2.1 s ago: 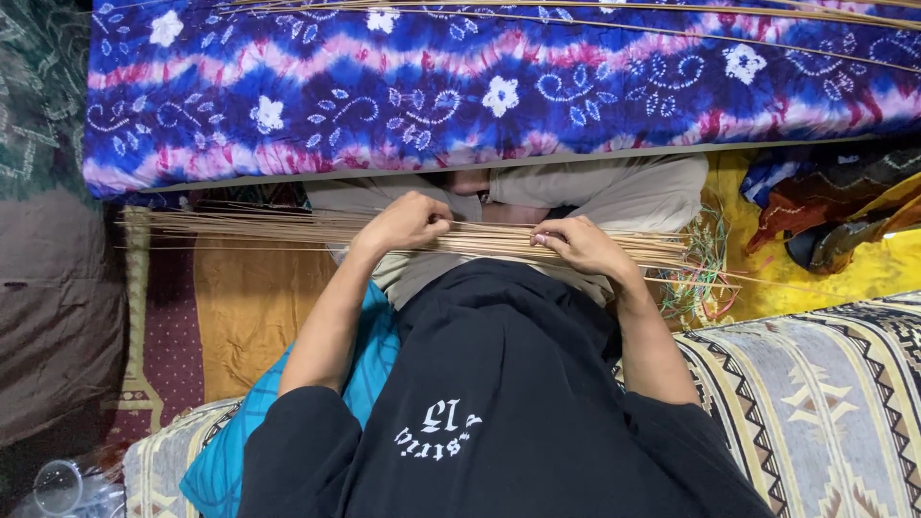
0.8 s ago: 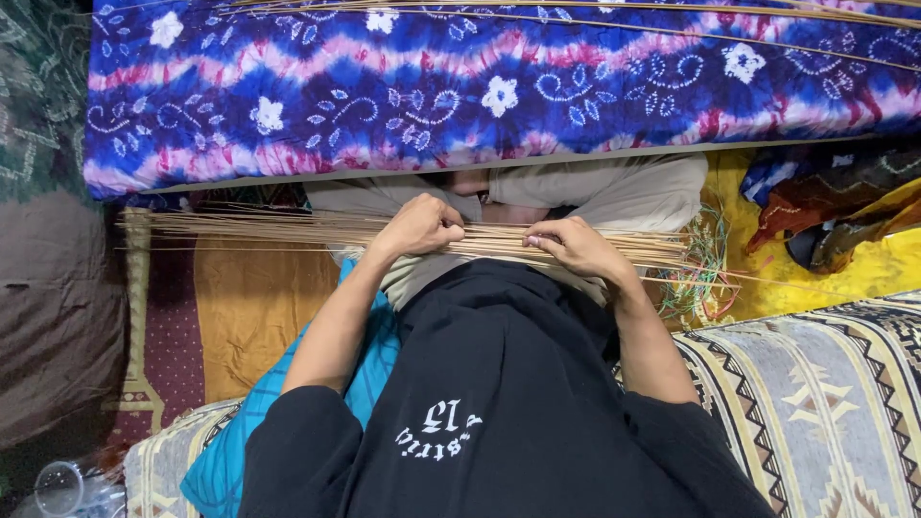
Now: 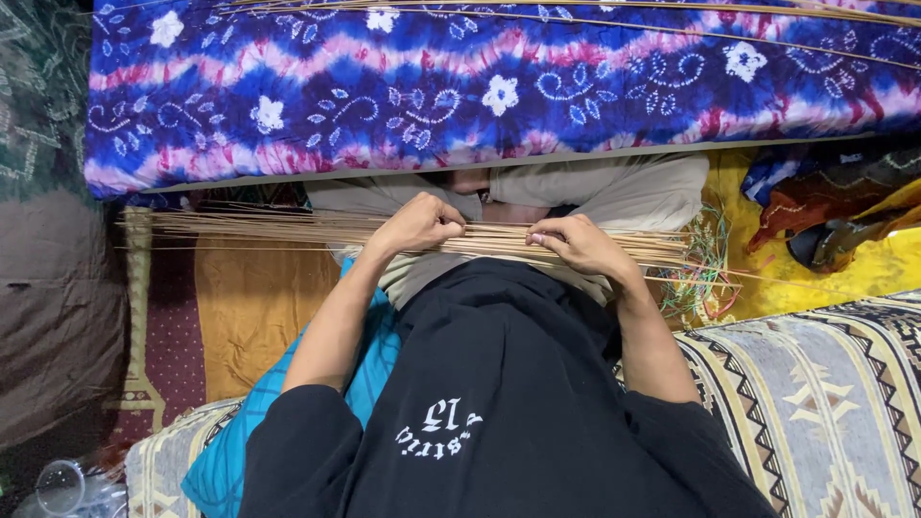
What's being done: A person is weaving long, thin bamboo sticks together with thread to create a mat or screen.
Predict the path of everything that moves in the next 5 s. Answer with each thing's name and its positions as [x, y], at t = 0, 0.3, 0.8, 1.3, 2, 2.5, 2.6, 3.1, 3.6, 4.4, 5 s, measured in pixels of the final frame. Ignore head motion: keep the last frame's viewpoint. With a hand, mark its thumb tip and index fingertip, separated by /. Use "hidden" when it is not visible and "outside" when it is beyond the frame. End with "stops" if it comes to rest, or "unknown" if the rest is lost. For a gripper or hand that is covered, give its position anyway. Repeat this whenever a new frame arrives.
left hand: [454, 231]/[462, 235] [458, 232]/[463, 235] [484, 250]/[490, 248] [484, 248]/[492, 246] [484, 249]/[492, 248] stops
right hand: [539, 239]/[528, 241] [540, 238]/[530, 240] [500, 249]/[497, 253] [501, 248]/[498, 253] [503, 248]/[502, 254] [503, 249]/[504, 254] [504, 249]/[502, 255] [504, 249]/[502, 253] stops

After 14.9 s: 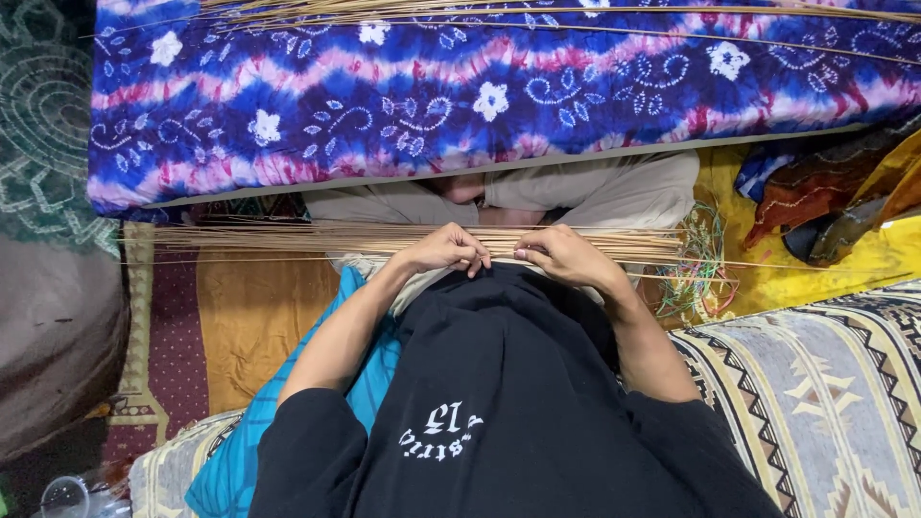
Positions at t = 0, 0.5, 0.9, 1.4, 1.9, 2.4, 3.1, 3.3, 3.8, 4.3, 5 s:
left hand: [472, 259]/[490, 263] [476, 255]/[487, 260] [473, 258]/[489, 263] [477, 252]/[490, 258] [473, 257]/[491, 261] [471, 257]/[491, 260] [469, 256]/[489, 259] [470, 256]/[487, 260] [476, 254]/[479, 260] [451, 245]/[452, 250] [453, 227]/[457, 230]

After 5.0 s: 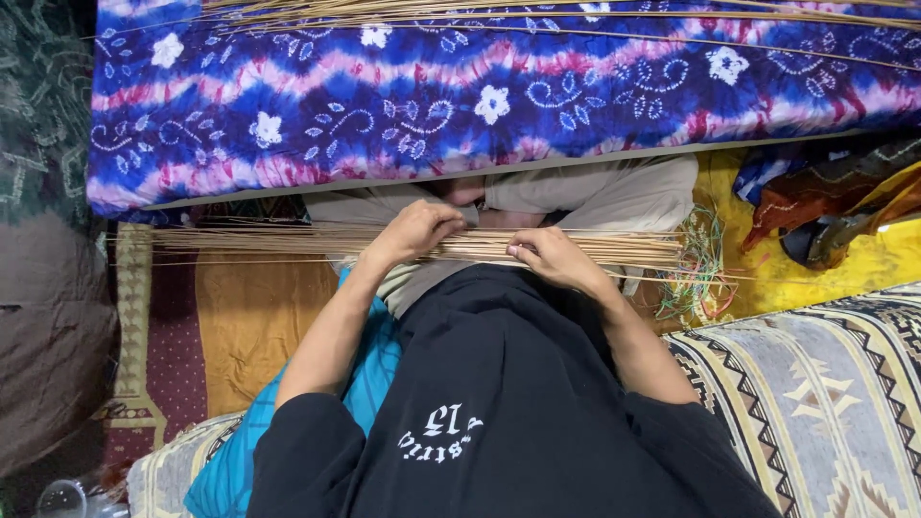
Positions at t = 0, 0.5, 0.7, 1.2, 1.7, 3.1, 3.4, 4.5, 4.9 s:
left hand: [456, 227]/[459, 229] [463, 229]/[461, 229] [462, 223]/[470, 221] [461, 224]/[471, 223] [440, 215]/[448, 210] [498, 235]/[495, 228] [496, 243]/[490, 237] [496, 256]/[489, 248] [499, 249]/[494, 245]
right hand: [516, 252]/[512, 255] [499, 251]/[497, 251] [497, 251]/[493, 249] [496, 251]/[489, 248] [559, 245]/[554, 254] [536, 262]/[527, 270] [528, 259]/[525, 266] [518, 263]/[514, 268] [518, 262]/[514, 267]

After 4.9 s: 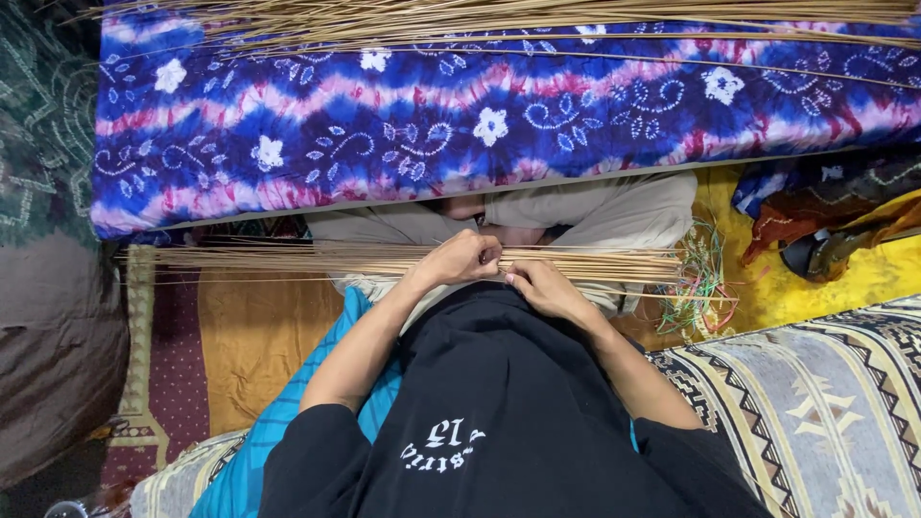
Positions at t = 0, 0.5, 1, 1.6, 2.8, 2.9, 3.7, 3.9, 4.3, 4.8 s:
left hand: [494, 267]/[489, 263] [492, 272]/[486, 264] [495, 267]/[491, 263] [496, 246]/[499, 250] [494, 256]/[504, 257] [496, 258]/[504, 257] [494, 265]/[496, 263] [494, 261]/[493, 262] [486, 266]/[481, 267] [485, 258]/[483, 262]

